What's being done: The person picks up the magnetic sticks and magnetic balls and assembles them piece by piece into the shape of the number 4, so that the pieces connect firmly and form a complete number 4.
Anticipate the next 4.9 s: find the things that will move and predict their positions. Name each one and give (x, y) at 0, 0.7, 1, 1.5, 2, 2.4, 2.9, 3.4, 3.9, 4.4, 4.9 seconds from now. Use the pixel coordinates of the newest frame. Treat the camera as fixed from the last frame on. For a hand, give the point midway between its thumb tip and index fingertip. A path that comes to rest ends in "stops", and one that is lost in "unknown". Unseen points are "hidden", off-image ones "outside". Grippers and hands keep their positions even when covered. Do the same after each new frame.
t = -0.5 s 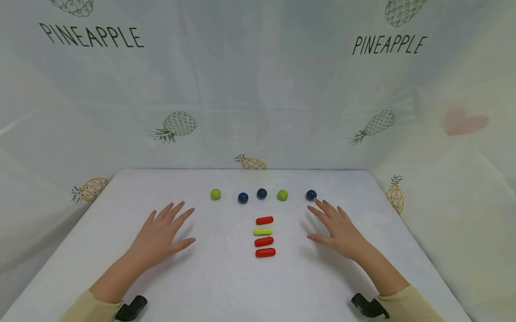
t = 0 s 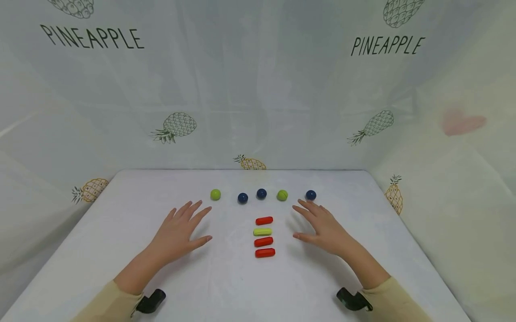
red magnetic stick: (264, 221) (264, 221) (264, 221) (264, 221) (264, 221) (264, 221) (263, 221) (262, 220) (260, 217) (251, 217) (242, 217)
left hand: (209, 226) (226, 223) (231, 222) (241, 222) (246, 225) (248, 226) (249, 227) (246, 227) (242, 224) (231, 220) (220, 213)
right hand: (296, 224) (284, 223) (278, 223) (270, 221) (264, 223) (264, 223) (261, 224) (260, 225) (256, 223) (248, 220) (238, 217)

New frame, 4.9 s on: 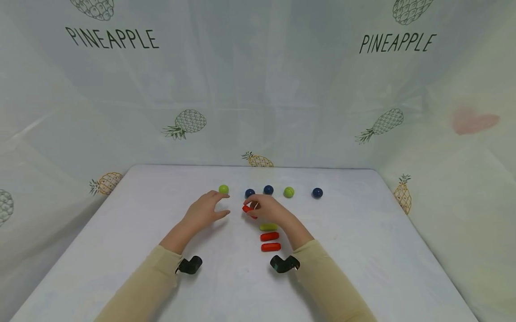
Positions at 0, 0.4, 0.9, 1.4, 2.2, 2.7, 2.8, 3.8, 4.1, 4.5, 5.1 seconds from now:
red magnetic stick: (249, 211) (242, 209) (234, 211) (226, 210) (222, 207) stops
left hand: (228, 207) (219, 202) (215, 197) (215, 193) (213, 188) (215, 187) (215, 187) (220, 189) (222, 189) (221, 190) (218, 192)
right hand: (245, 212) (238, 208) (229, 209) (224, 208) (220, 204) (220, 205) stops

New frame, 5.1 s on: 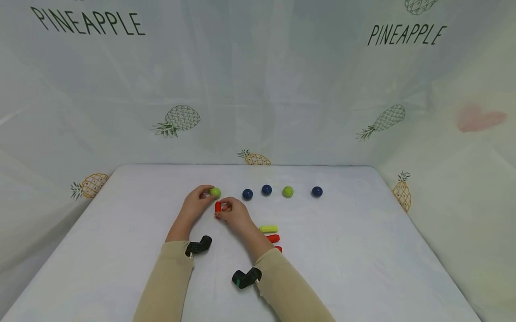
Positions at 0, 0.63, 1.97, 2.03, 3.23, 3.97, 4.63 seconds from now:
right hand: (216, 211) (216, 210) (216, 214) (216, 214) (229, 201) (238, 196) (238, 200)

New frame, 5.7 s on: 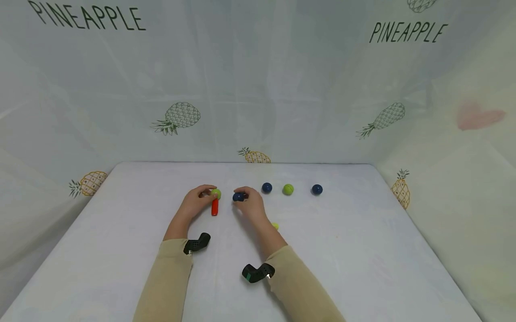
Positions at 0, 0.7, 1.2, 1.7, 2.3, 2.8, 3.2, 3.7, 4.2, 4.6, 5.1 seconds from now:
dark blue magnetic ball: (239, 197) (229, 203) (226, 206) (226, 209) (222, 213) (219, 216) stops
right hand: (234, 199) (226, 205) (223, 207) (221, 212) (218, 216) (215, 220) (215, 220) (217, 217) (219, 214) (230, 206) (246, 210)

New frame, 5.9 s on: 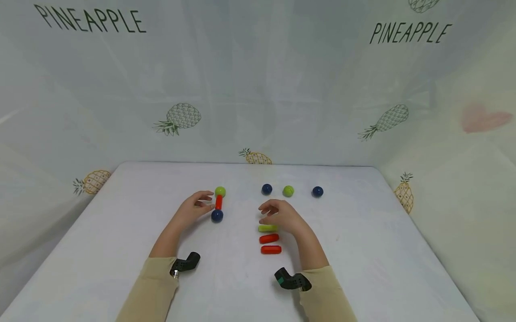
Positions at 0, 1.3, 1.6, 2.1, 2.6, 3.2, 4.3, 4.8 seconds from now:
yellow-green magnetic stick: (268, 228) (266, 228) (266, 229) (263, 225) (255, 216) (241, 212) (232, 215) (231, 214)
left hand: (213, 201) (217, 214) stops
right hand: (261, 218) (265, 230) (266, 231) (263, 229) (254, 220) (239, 215) (229, 219) (228, 219)

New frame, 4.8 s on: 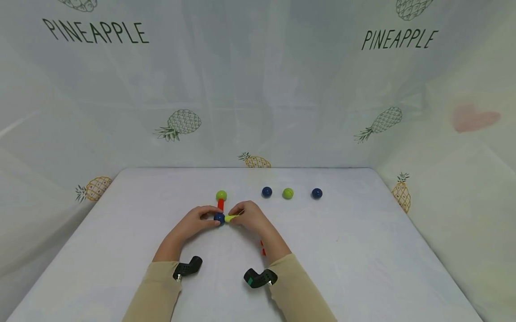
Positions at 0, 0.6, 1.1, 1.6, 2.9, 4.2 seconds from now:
right hand: (229, 222) (229, 221) (232, 218) (254, 205) (286, 194) (288, 195)

